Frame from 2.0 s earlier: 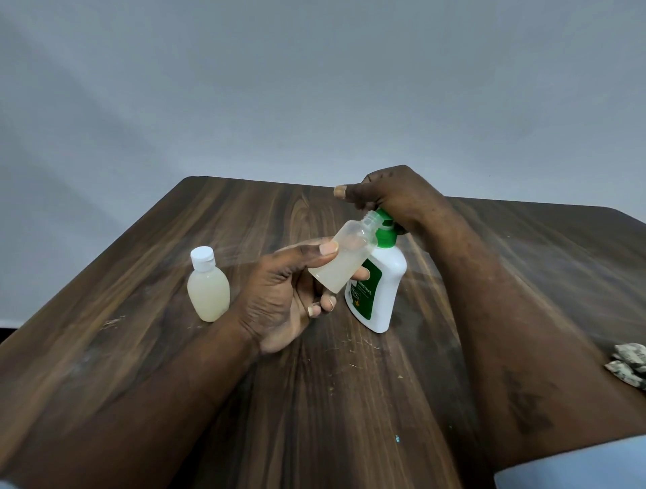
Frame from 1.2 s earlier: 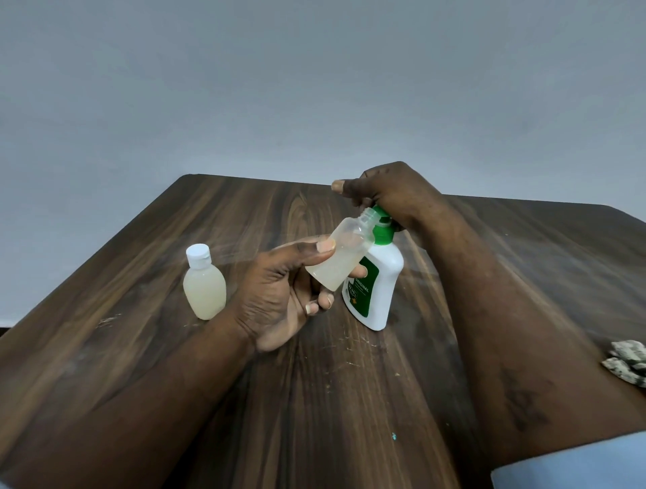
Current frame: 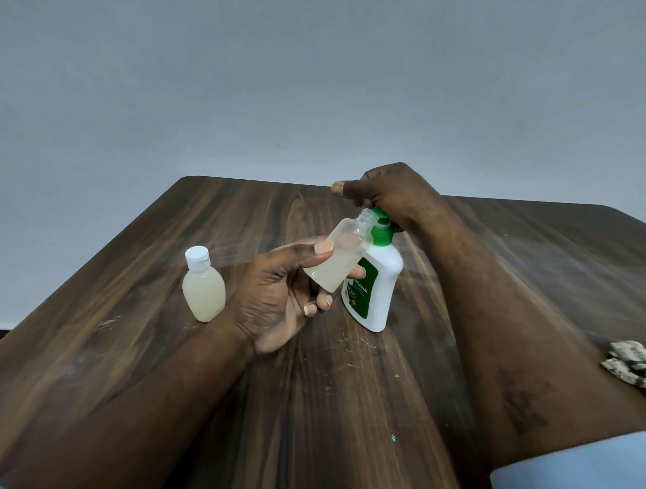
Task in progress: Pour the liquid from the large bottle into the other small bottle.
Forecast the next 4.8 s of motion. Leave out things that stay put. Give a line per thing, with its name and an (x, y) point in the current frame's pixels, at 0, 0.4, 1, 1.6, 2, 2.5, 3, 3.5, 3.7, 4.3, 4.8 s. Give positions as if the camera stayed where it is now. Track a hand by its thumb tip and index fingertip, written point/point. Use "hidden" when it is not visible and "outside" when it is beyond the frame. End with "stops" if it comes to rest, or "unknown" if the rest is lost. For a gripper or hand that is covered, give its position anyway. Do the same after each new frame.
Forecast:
right hand: (330, 184)/(362, 202) (331, 182)/(358, 201) (330, 180)/(360, 200) (330, 179)/(362, 199) (330, 183)/(363, 202) (331, 186)/(361, 204) (330, 188)/(358, 202) (332, 181)/(357, 197) (330, 185)/(359, 203) (332, 188)/(361, 203) (333, 180)/(375, 192)

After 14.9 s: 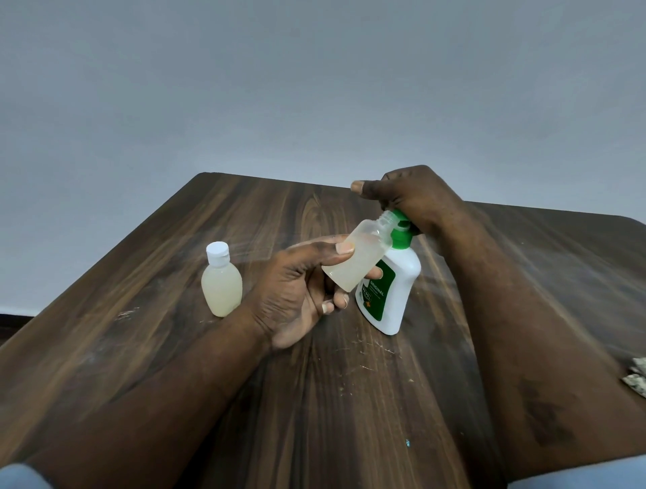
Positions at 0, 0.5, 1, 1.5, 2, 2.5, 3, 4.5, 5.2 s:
right hand: (349, 184)/(384, 200) (350, 181)/(388, 197) (352, 178)/(395, 195) (352, 177)/(392, 197) (351, 181)/(389, 201) (349, 184)/(386, 203) (351, 184)/(385, 204) (358, 138)/(386, 176) (348, 173)/(376, 185)

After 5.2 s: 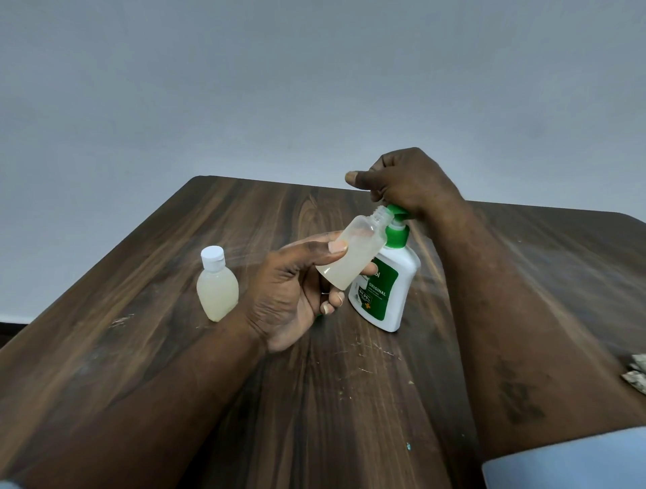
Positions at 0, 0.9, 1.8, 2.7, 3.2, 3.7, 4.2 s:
right hand: (344, 174)/(372, 186) (342, 178)/(369, 190) (346, 156)/(368, 158) (343, 175)/(363, 165) (344, 170)/(364, 163) (345, 164)/(364, 161) (343, 166)/(362, 171)

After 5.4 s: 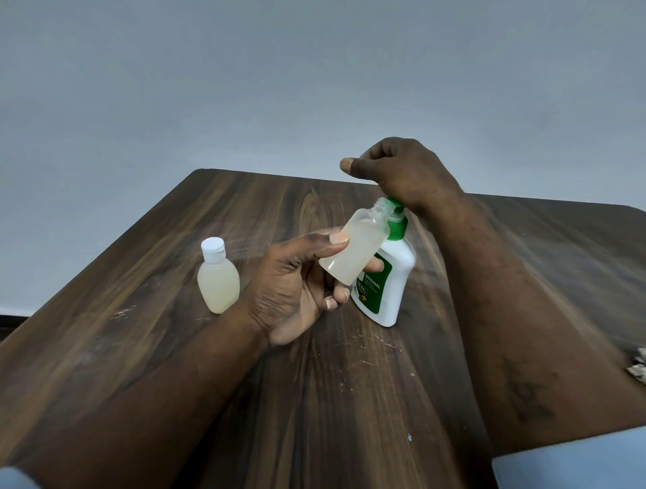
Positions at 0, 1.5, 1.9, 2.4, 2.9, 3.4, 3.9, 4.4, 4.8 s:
right hand: (344, 157)/(362, 168) (345, 159)/(367, 176) (342, 162)/(368, 185) (342, 163)/(366, 185) (344, 156)/(367, 180) (344, 153)/(367, 177) (344, 153)/(369, 177) (342, 156)/(366, 180) (340, 159)/(364, 181)

